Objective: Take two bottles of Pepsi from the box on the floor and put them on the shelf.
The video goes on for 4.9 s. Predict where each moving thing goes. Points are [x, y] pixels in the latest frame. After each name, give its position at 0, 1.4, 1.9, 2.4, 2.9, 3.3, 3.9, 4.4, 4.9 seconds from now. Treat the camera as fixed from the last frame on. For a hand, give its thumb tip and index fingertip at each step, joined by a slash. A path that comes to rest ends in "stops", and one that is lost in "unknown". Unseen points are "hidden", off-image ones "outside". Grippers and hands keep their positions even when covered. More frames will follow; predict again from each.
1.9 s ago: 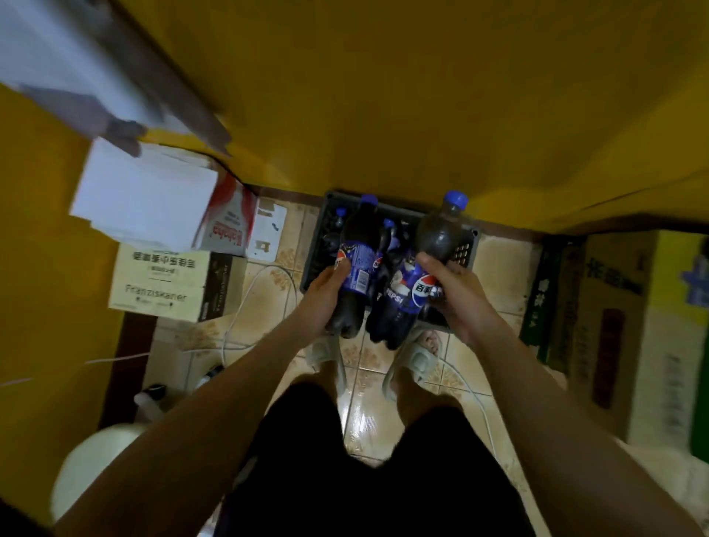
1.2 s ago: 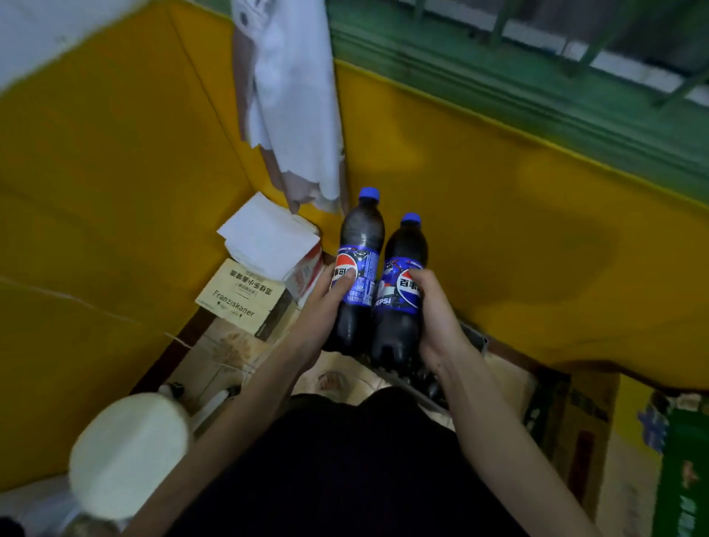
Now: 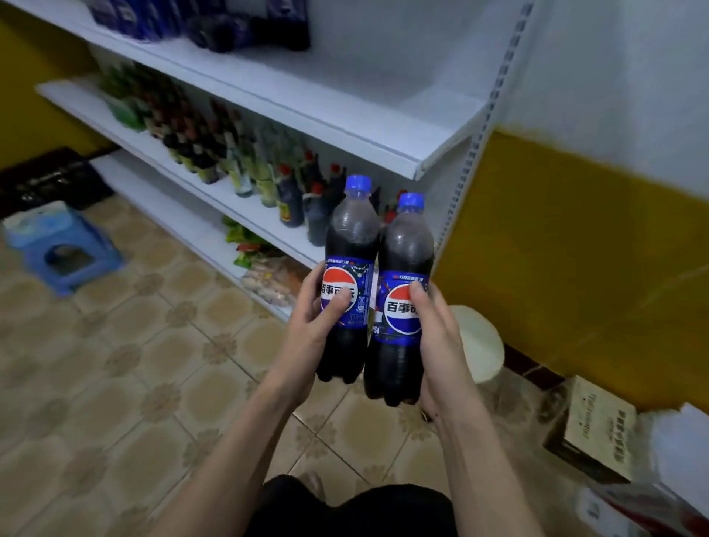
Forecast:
Pepsi bottle with blue cap: [348, 279] [198, 27] outside outside outside outside outside stops
Pepsi bottle with blue cap: [401, 299] [251, 37] [306, 2] [321, 11] [332, 8] stops
left hand: [353, 286]/[340, 260] [213, 35]/[213, 40] [274, 19]/[263, 0] [300, 30]/[296, 5] [304, 50]/[297, 36] [308, 46]/[301, 35] [306, 50]/[309, 39] [313, 40]/[324, 44] [333, 49]/[355, 61]
right hand: [405, 284]/[398, 270] [234, 24]/[255, 34] [291, 0]/outside [309, 21]/[329, 5] [314, 48]/[333, 40] [320, 40]/[343, 34] [327, 52]/[339, 41] [329, 43]/[340, 44] [356, 63]/[368, 67]

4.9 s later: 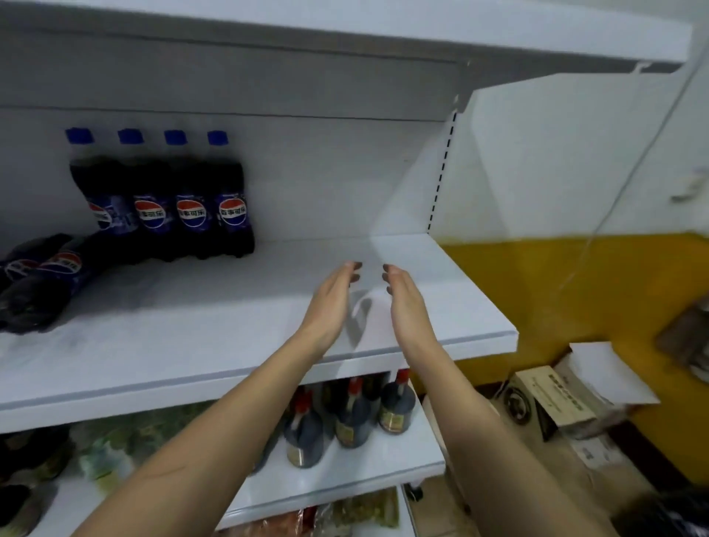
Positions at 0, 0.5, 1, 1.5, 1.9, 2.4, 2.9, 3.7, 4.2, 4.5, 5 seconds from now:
left hand: [344, 263]/[362, 261] [502, 300]/[525, 307] outside outside outside outside outside outside outside outside outside
right hand: [394, 269]/[384, 263] [568, 334]/[550, 318] outside outside outside outside outside outside outside outside outside

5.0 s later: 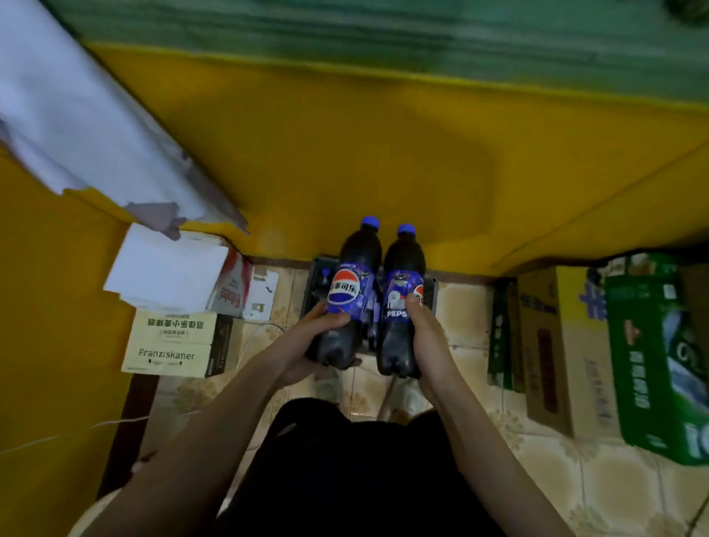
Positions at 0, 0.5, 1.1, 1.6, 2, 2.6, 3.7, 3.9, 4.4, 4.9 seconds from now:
Pepsi bottle with blue cap: [350, 292] [326, 305] outside hidden hidden hidden hidden hidden hidden hidden
Pepsi bottle with blue cap: [402, 301] [391, 284] outside hidden hidden hidden hidden hidden hidden hidden
left hand: [352, 322]/[354, 306] [368, 356]/[330, 287] outside unknown
right hand: [401, 293]/[393, 300] [377, 302]/[395, 271] outside unknown

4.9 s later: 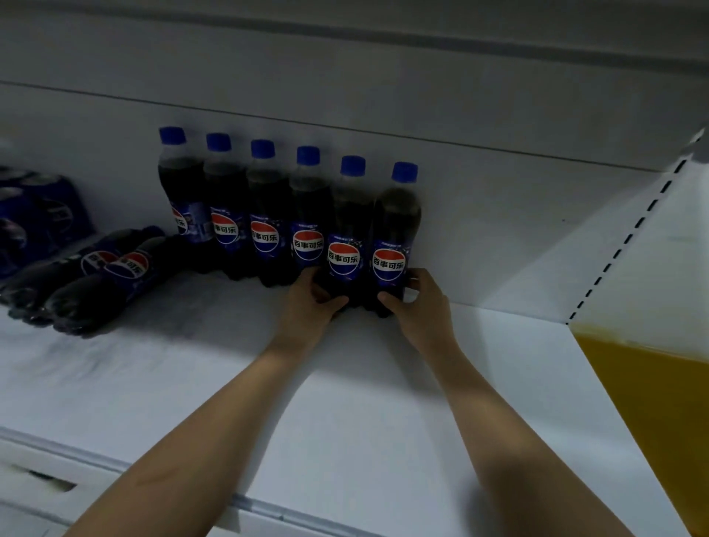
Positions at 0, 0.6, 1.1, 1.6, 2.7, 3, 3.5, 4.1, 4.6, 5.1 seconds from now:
left hand: [347, 298]/[329, 270] [333, 313]/[340, 287] [383, 351]/[372, 321] [461, 415]/[472, 392] unknown
right hand: [380, 293]/[401, 272] [385, 302]/[402, 275] [419, 339]/[425, 312] [551, 438]/[521, 398] unknown

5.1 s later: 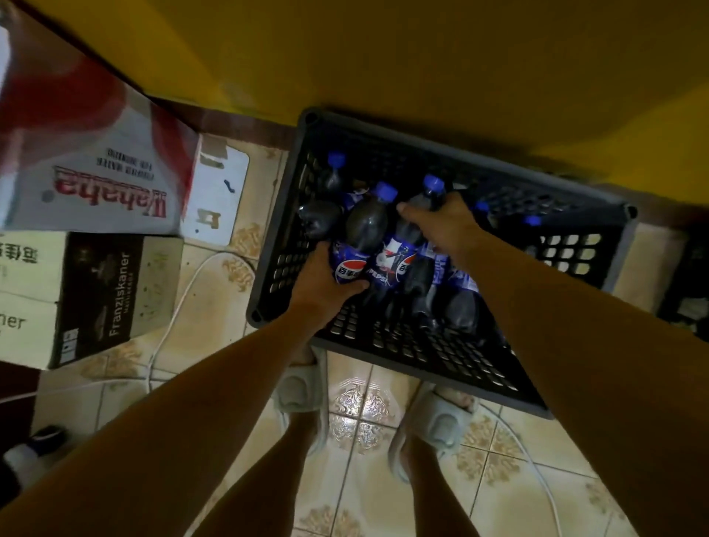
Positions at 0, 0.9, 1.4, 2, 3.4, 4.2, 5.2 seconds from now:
Pepsi bottle with blue cap: [356, 247] [258, 338] hidden hidden hidden hidden hidden
Pepsi bottle with blue cap: [401, 244] [420, 353] hidden hidden hidden hidden hidden
left hand: [364, 289]/[339, 248] [294, 419]/[287, 329] unknown
right hand: [395, 204]/[419, 203] [373, 348]/[454, 218] unknown

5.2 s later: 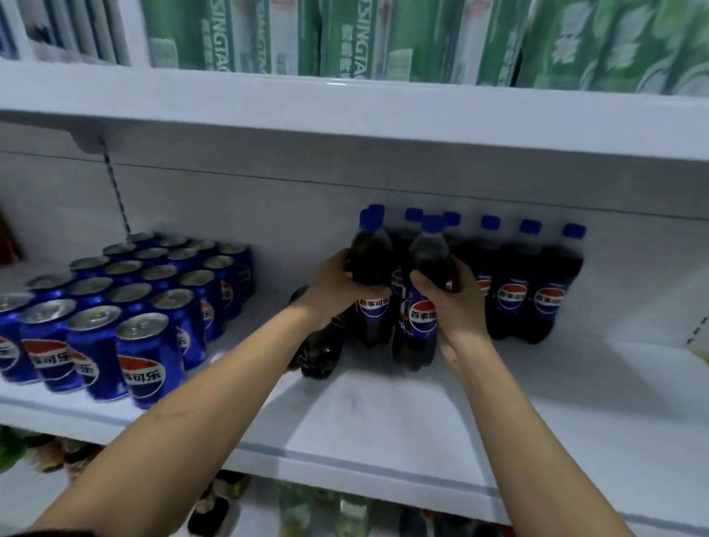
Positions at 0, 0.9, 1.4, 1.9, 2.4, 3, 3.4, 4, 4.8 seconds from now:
Pepsi bottle with blue cap: [371, 279] [368, 275] [371, 272] [419, 292] hidden hidden hidden hidden hidden
Pepsi bottle with blue cap: [422, 293] [404, 275] [408, 276] [458, 297] hidden hidden hidden hidden hidden
left hand: [386, 293]/[370, 257] [380, 287]/[360, 265] [381, 264]/[349, 240] [689, 307]/[675, 292] outside outside outside outside outside
right hand: [409, 270]/[434, 250] [400, 267]/[419, 248] [407, 269]/[427, 254] outside/[708, 336] outside unknown

